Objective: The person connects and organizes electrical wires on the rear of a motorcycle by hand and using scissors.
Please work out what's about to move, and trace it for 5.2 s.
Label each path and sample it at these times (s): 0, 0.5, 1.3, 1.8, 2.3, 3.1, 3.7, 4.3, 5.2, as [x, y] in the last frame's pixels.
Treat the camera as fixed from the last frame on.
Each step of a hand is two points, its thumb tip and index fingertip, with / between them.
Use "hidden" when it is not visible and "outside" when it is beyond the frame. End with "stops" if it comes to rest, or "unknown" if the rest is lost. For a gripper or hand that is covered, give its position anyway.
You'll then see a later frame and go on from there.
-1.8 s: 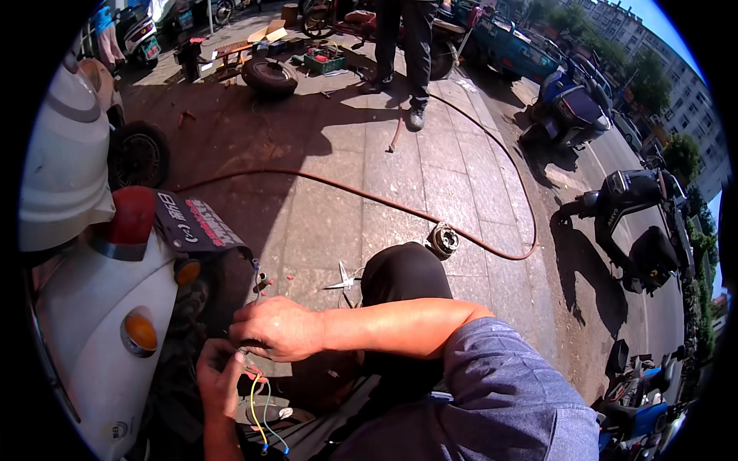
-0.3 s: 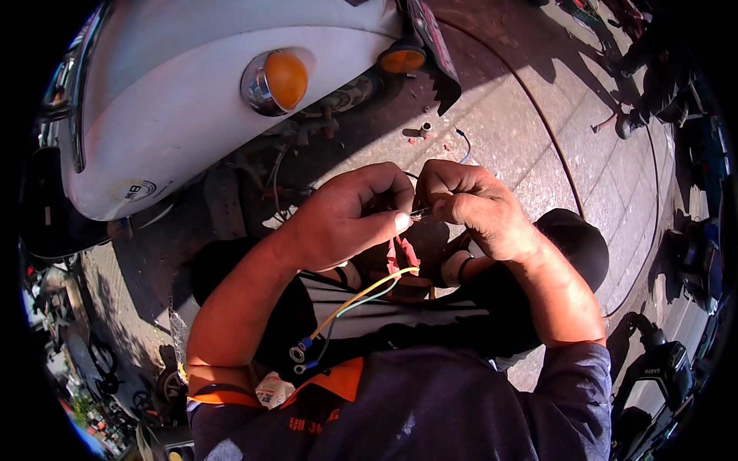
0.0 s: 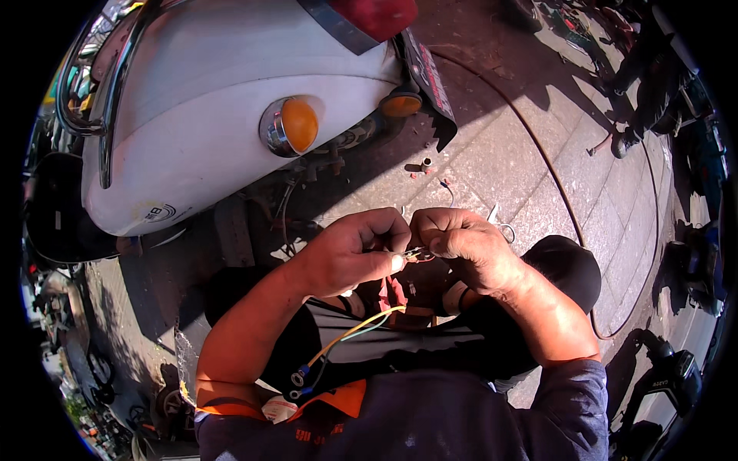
wire harness with red connectors and ring terminals: [392, 290] [392, 285] [386, 270] [406, 268] [408, 266] [415, 258] [400, 311] [407, 268] [420, 275]
left hand: [396, 265]/[395, 255] [387, 255]/[388, 245] [385, 246]/[380, 243] [405, 241]/[402, 235] [400, 243]/[397, 238] [405, 243]/[405, 232] [401, 288]/[396, 277] [401, 250]/[395, 241] [413, 252]/[419, 242]
right hand: [431, 244]/[433, 257] [420, 264]/[434, 259] [449, 239]/[458, 244] [427, 250]/[432, 226] [426, 253]/[432, 231] [420, 242]/[420, 245] [431, 297]/[423, 293] [426, 254]/[426, 233] [431, 248]/[434, 238]

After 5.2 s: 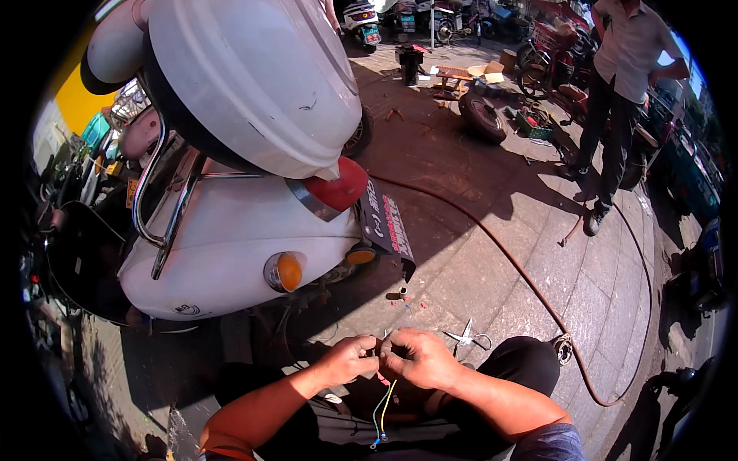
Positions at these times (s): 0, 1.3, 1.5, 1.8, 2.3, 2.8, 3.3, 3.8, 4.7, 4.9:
wire harness with red connectors and ring terminals: [384, 379] [346, 390] [355, 386] [353, 382] [363, 367] [343, 378] [350, 384] [337, 387] [340, 382] [347, 374]
left hand: [379, 363]/[386, 356] [356, 373]/[360, 378] [361, 371]/[359, 372] [355, 365]/[358, 369] [356, 350]/[357, 348] [346, 356]/[351, 358] [349, 359]/[349, 366] [340, 363]/[344, 370] [327, 351]/[328, 369] [350, 357]/[351, 352]
right hand: [389, 358]/[392, 351] [364, 373]/[362, 365] [368, 370]/[365, 363] [367, 367]/[364, 357] [363, 356]/[367, 352] [370, 350]/[372, 353] [371, 363]/[362, 365] [374, 369]/[364, 368] [383, 361]/[384, 365] [377, 345]/[379, 351]

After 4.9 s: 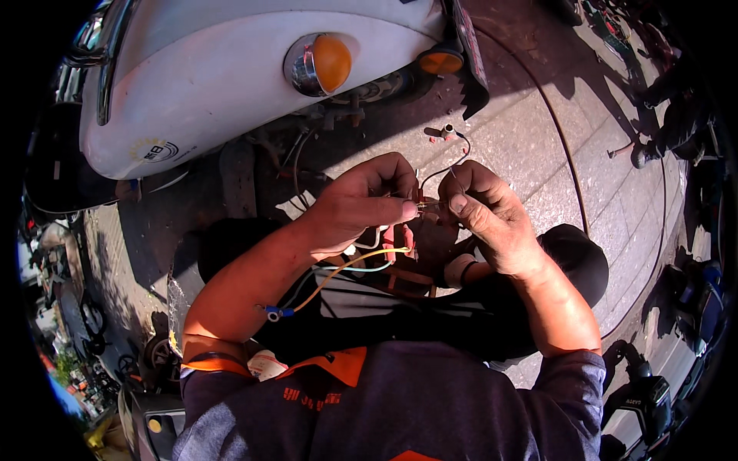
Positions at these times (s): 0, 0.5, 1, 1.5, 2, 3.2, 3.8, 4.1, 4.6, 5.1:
wire harness with red connectors and ring terminals: [399, 237] [402, 233] [406, 235] [414, 235] [413, 237] [422, 278] [437, 239] [420, 241] [406, 250] [398, 251]
left hand: [410, 211]/[406, 201] [405, 202]/[407, 200] [408, 204]/[408, 201] [406, 211]/[406, 204] [407, 208]/[407, 204] [426, 253]/[414, 239] [429, 221]/[436, 217] [419, 221]/[425, 229] [421, 216]/[419, 231] [393, 217]/[387, 236]
right hand: [454, 198]/[450, 206] [433, 205]/[436, 198] [434, 212]/[431, 200] [432, 216]/[432, 198] [431, 221]/[433, 204] [456, 236]/[456, 252] [460, 209]/[467, 231] [439, 222]/[434, 224] [434, 227]/[430, 234] [427, 216]/[428, 238]

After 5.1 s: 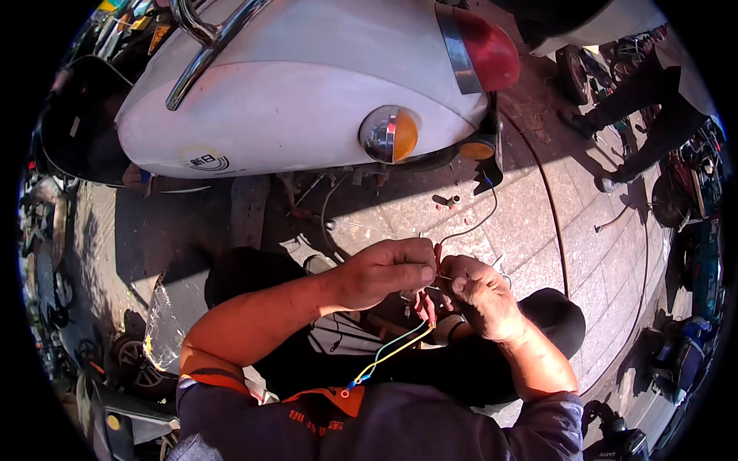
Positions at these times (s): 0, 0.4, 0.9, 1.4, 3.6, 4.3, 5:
wire harness with red connectors and ring terminals: [426, 305] [440, 270] [445, 271] [434, 292] [428, 295] [423, 294] [430, 289]
left hand: [429, 277]/[419, 292] [437, 259]/[434, 255] [438, 258]/[444, 251] [428, 277]/[435, 271] [423, 272]/[422, 284] [426, 274]/[428, 271] [431, 274]/[433, 274]
right hand: [453, 279]/[449, 297] [456, 269]/[457, 254] [455, 277]/[462, 251] [448, 282]/[448, 256] [444, 280]/[454, 267] [441, 289]/[445, 275] [443, 283]/[442, 266]

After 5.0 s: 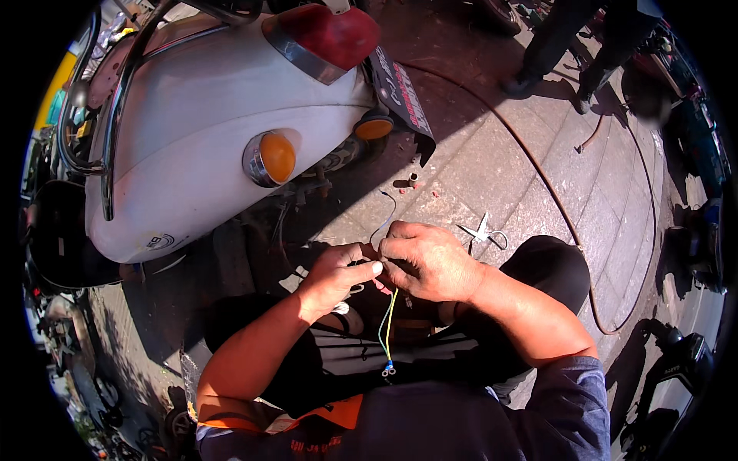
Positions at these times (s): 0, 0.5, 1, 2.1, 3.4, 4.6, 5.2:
wire harness with red connectors and ring terminals: [383, 285] [385, 287] [378, 287] [375, 281] [370, 308] [361, 286] [365, 296]
left hand: [379, 270]/[387, 269] [379, 272]/[385, 273] [368, 268]/[374, 267] [365, 266]/[365, 270] [367, 302]/[336, 297] [367, 260]/[370, 247] [368, 277]/[369, 277]
right hand: [391, 275]/[382, 259] [391, 279]/[386, 264] [386, 276]/[381, 263] [377, 263]/[375, 252] [413, 293]/[408, 297] [387, 264]/[383, 242] [391, 282]/[384, 262]

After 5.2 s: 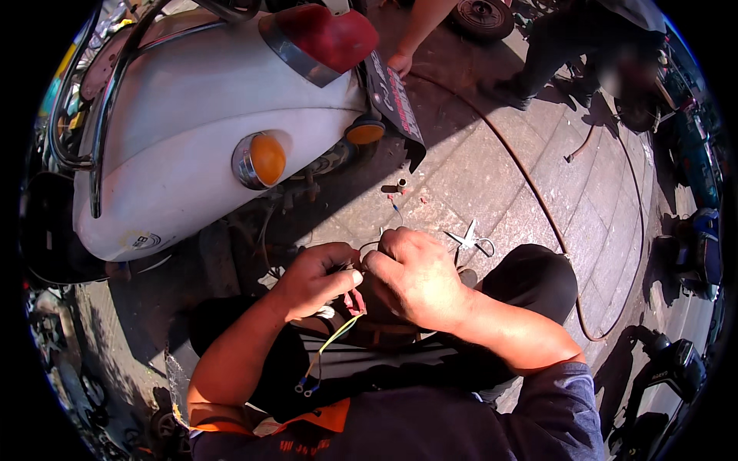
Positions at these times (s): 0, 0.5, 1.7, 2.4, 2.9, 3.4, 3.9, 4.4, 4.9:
wire harness with red connectors and ring terminals: [354, 300] [345, 342] [372, 264] [372, 266] [373, 259] [373, 262] [371, 264] [368, 288] [366, 290]
left hand: [357, 280]/[358, 280] [343, 336]/[343, 332] [343, 224]/[348, 212] [352, 247]/[359, 241] [359, 247]/[364, 238] [365, 254]/[364, 257] [364, 260]/[369, 242] [362, 264]/[378, 231] [361, 268]/[371, 246]
right hand: [380, 286]/[374, 265] [391, 336]/[381, 327] [374, 259]/[375, 256] [381, 241]/[379, 230] [380, 248]/[385, 239] [380, 256]/[384, 243] [380, 262]/[388, 255] [380, 268]/[385, 262] [377, 270]/[380, 263]

